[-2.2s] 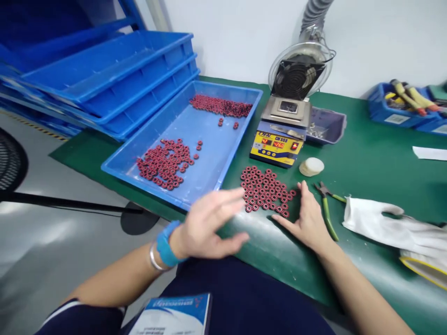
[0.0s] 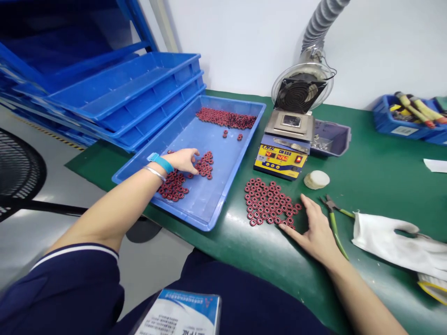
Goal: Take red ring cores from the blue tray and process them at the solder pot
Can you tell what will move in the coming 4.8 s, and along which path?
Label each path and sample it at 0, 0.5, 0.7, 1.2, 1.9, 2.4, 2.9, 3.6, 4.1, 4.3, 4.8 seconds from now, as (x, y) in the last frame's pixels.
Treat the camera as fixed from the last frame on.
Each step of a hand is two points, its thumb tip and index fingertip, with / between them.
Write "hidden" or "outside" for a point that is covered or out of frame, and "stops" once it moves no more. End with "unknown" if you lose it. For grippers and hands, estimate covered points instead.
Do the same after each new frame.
handful of red ring cores: (204, 169) (204, 169) (204, 169) (204, 169) (204, 169) (204, 169) (204, 169) (205, 165) (207, 158) (208, 158) (202, 156)
left hand: (198, 174)/(200, 156) (198, 161)/(199, 161) (191, 163)/(193, 162) (197, 162)/(196, 159) (205, 183)/(194, 151) (189, 176)/(191, 174) (199, 180)/(197, 164) (216, 169)/(200, 164) (214, 162)/(204, 157) (215, 161)/(205, 157) (210, 154)/(207, 158)

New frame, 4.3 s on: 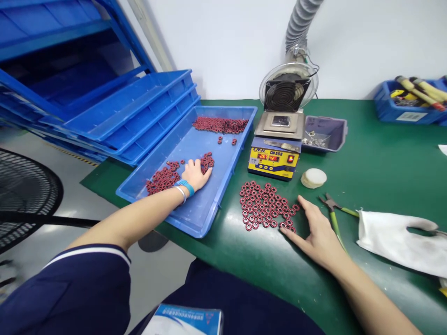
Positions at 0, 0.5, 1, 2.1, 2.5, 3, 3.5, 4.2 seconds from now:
handful of red ring cores: (205, 166) (198, 164) (267, 265) (257, 235) stops
handful of red ring cores: hidden (206, 161) (206, 161) (208, 155) (209, 158) (199, 150) (294, 270) (285, 251)
left hand: (210, 168)/(201, 165) (204, 162)/(202, 166) (285, 293)/(273, 278) (217, 156)/(206, 151) (217, 155)/(211, 155) (207, 144)/(210, 149) (306, 290)/(301, 276) (166, 161)/(170, 160)
right hand: (282, 226)/(297, 195) (282, 226)/(296, 195) (282, 228)/(297, 195) (284, 226)/(299, 195) (284, 227)/(297, 197) (282, 229)/(297, 196) (303, 219)/(317, 191) (304, 217)/(316, 192)

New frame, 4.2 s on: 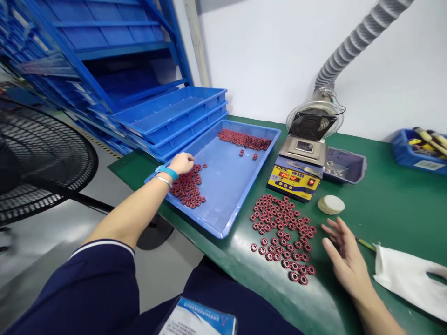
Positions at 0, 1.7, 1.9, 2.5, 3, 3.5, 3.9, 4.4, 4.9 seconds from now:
left hand: (194, 162)/(197, 162) (194, 171)/(199, 161) (187, 168)/(191, 162) (178, 177)/(185, 168) (181, 174)/(185, 173) (190, 179)/(194, 169) (191, 175)/(192, 170) (201, 179)/(200, 166) (205, 181)/(205, 164)
right hand: (323, 239)/(335, 217) (199, 183)/(212, 160) unknown

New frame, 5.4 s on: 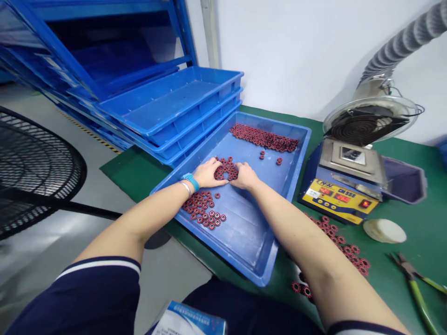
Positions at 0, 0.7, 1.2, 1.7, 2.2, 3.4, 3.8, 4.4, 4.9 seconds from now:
handful of red ring cores: (226, 170) (221, 167) (214, 165) outside (321, 297) (319, 286) stops
left hand: (227, 182)/(222, 167) (226, 172)/(221, 168) (220, 162)/(218, 163) outside (334, 316)/(327, 306) (234, 177)/(229, 152) (233, 175)/(228, 159) (234, 174)/(228, 165) (232, 168)/(228, 166)
right hand: (230, 183)/(234, 167) (237, 179)/(244, 162) (443, 311)/outside outside outside/(406, 307) (345, 301)/(404, 274) (346, 299)/(400, 271) (348, 299)/(396, 268) (349, 301)/(394, 269)

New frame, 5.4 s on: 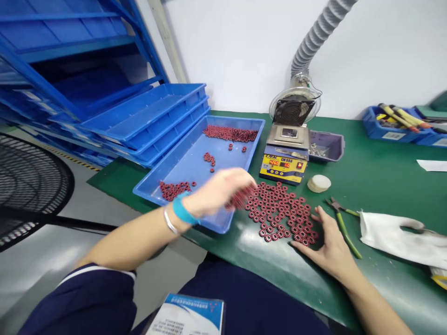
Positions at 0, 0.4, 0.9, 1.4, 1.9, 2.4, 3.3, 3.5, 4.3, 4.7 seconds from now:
handful of red ring cores: (240, 196) (283, 260) (277, 247) stops
left hand: (249, 177)/(248, 187) (299, 278)/(292, 263) (257, 191)/(254, 176) (218, 171)/(213, 149) (221, 164)/(214, 156) (218, 160)/(215, 158) (214, 169)/(206, 155) (223, 163)/(210, 155) (219, 155)/(218, 157) (218, 144)/(218, 150)
right hand: (293, 239)/(317, 205) (299, 242)/(325, 208) (299, 242)/(323, 208) (299, 233)/(324, 204) stops

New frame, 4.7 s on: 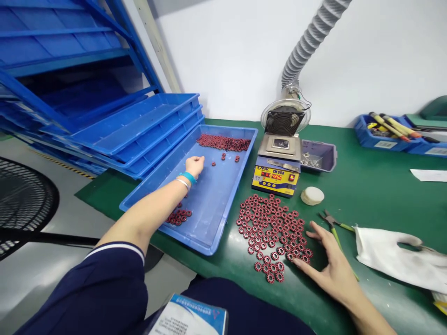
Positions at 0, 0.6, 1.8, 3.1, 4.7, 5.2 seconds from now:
handful of red ring cores: (198, 164) (329, 311) (302, 273) stops
cluster of red ring cores: (178, 216) (178, 216) (173, 210) (185, 195) (188, 186) (191, 184)
left hand: (209, 156)/(210, 162) (345, 333)/(333, 321) (153, 213)/(162, 195) (181, 210)/(183, 189) (185, 199)/(180, 183) (186, 194)/(181, 180)
right hand: (295, 254)/(311, 222) (357, 246)/(350, 220) (220, 193)/(220, 179) (186, 214)/(192, 186) (192, 198)/(199, 178) unknown

